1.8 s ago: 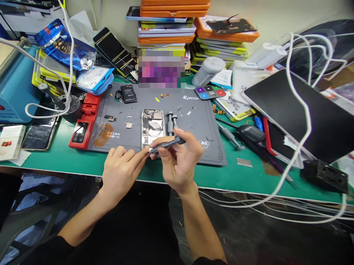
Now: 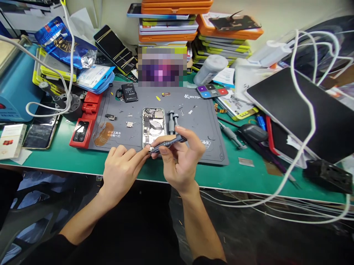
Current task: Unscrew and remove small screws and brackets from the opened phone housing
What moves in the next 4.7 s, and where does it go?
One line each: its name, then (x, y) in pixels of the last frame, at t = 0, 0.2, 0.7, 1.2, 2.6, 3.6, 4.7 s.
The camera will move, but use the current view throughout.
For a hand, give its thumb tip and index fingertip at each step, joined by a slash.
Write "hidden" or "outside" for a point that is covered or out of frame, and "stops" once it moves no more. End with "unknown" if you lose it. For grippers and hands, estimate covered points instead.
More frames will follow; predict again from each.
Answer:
dark gray precision screwdriver: (168, 143) (168, 143) (171, 142) (172, 143) (188, 136) (168, 136) (163, 136)
right hand: (159, 151)/(175, 132) (160, 150)/(176, 132) (163, 148)/(180, 129) (162, 149)/(180, 131) (173, 140)/(200, 124) (159, 141)/(174, 123) (167, 140)/(171, 123)

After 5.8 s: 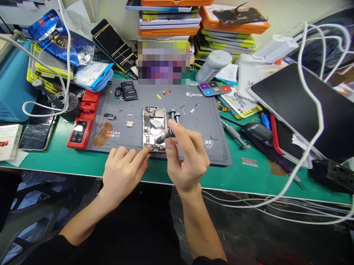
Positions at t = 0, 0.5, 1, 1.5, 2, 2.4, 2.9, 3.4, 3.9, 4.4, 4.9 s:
right hand: (170, 139)/(171, 123) (169, 139)/(167, 124) (169, 139)/(168, 124) (170, 138)/(169, 123) (169, 139)/(166, 123) (164, 138)/(167, 123) (163, 140)/(167, 123) (162, 141)/(167, 124) (168, 141)/(168, 123) (162, 141)/(168, 123) (163, 142)/(170, 123)

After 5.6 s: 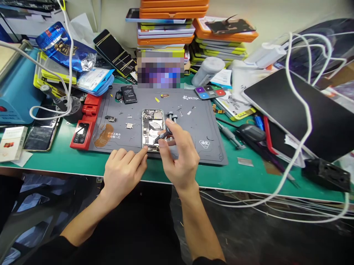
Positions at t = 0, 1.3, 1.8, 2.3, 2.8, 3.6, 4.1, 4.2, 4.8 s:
dark gray precision screwdriver: (163, 136) (171, 139) (168, 140) (172, 140) (167, 140) (166, 141) (163, 143) (163, 143) (178, 135)
right hand: (162, 142)/(169, 124) (172, 144)/(194, 118) (169, 146)/(181, 122) (172, 146)/(188, 120) (168, 147)/(179, 123) (168, 147)/(180, 124) (164, 150)/(175, 126) (163, 150)/(173, 127) (170, 143)/(195, 122)

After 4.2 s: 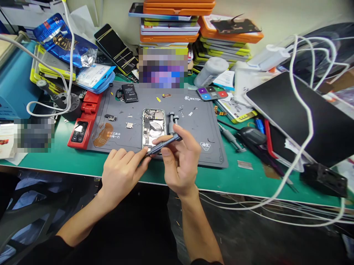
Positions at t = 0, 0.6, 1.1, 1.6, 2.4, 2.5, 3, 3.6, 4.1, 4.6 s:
dark gray precision screwdriver: (164, 145) (180, 137) (172, 135) (162, 128) (164, 131) (163, 131) (157, 133) (154, 134) stops
right hand: (163, 152)/(176, 129) (171, 144)/(200, 124) (165, 144)/(187, 126) (157, 139)/(172, 119) (160, 140)/(176, 122) (160, 141)/(175, 122) (156, 141)/(167, 121) (152, 142)/(161, 122) (158, 139)/(158, 121) (158, 139)/(157, 121)

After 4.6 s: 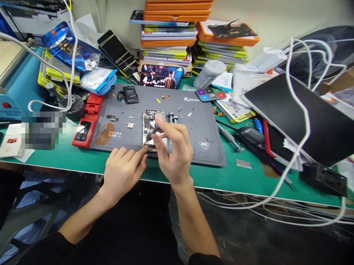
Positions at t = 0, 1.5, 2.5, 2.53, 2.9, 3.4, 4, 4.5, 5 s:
dark gray precision screwdriver: (153, 132) (189, 125) hidden hidden hidden hidden (192, 124) stops
light gray precision screwdriver: (175, 120) (175, 120) (175, 120) (175, 120) (179, 121) (181, 123) (180, 130) (169, 135) (167, 136)
left hand: (145, 156)/(145, 150) (129, 135)/(128, 140) (134, 141)/(129, 141) (134, 141)/(130, 141) (134, 143)/(134, 144) (133, 142)/(131, 147) (138, 146)/(137, 147) (139, 146)/(139, 146) (139, 148)/(140, 146)
right hand: (157, 137)/(155, 120) (186, 120)/(189, 107) (167, 120)/(168, 126) (168, 119)/(169, 125) (177, 124)/(177, 120) (176, 129)/(180, 116) (184, 131)/(199, 114) (170, 140)/(183, 120) (166, 142)/(177, 121)

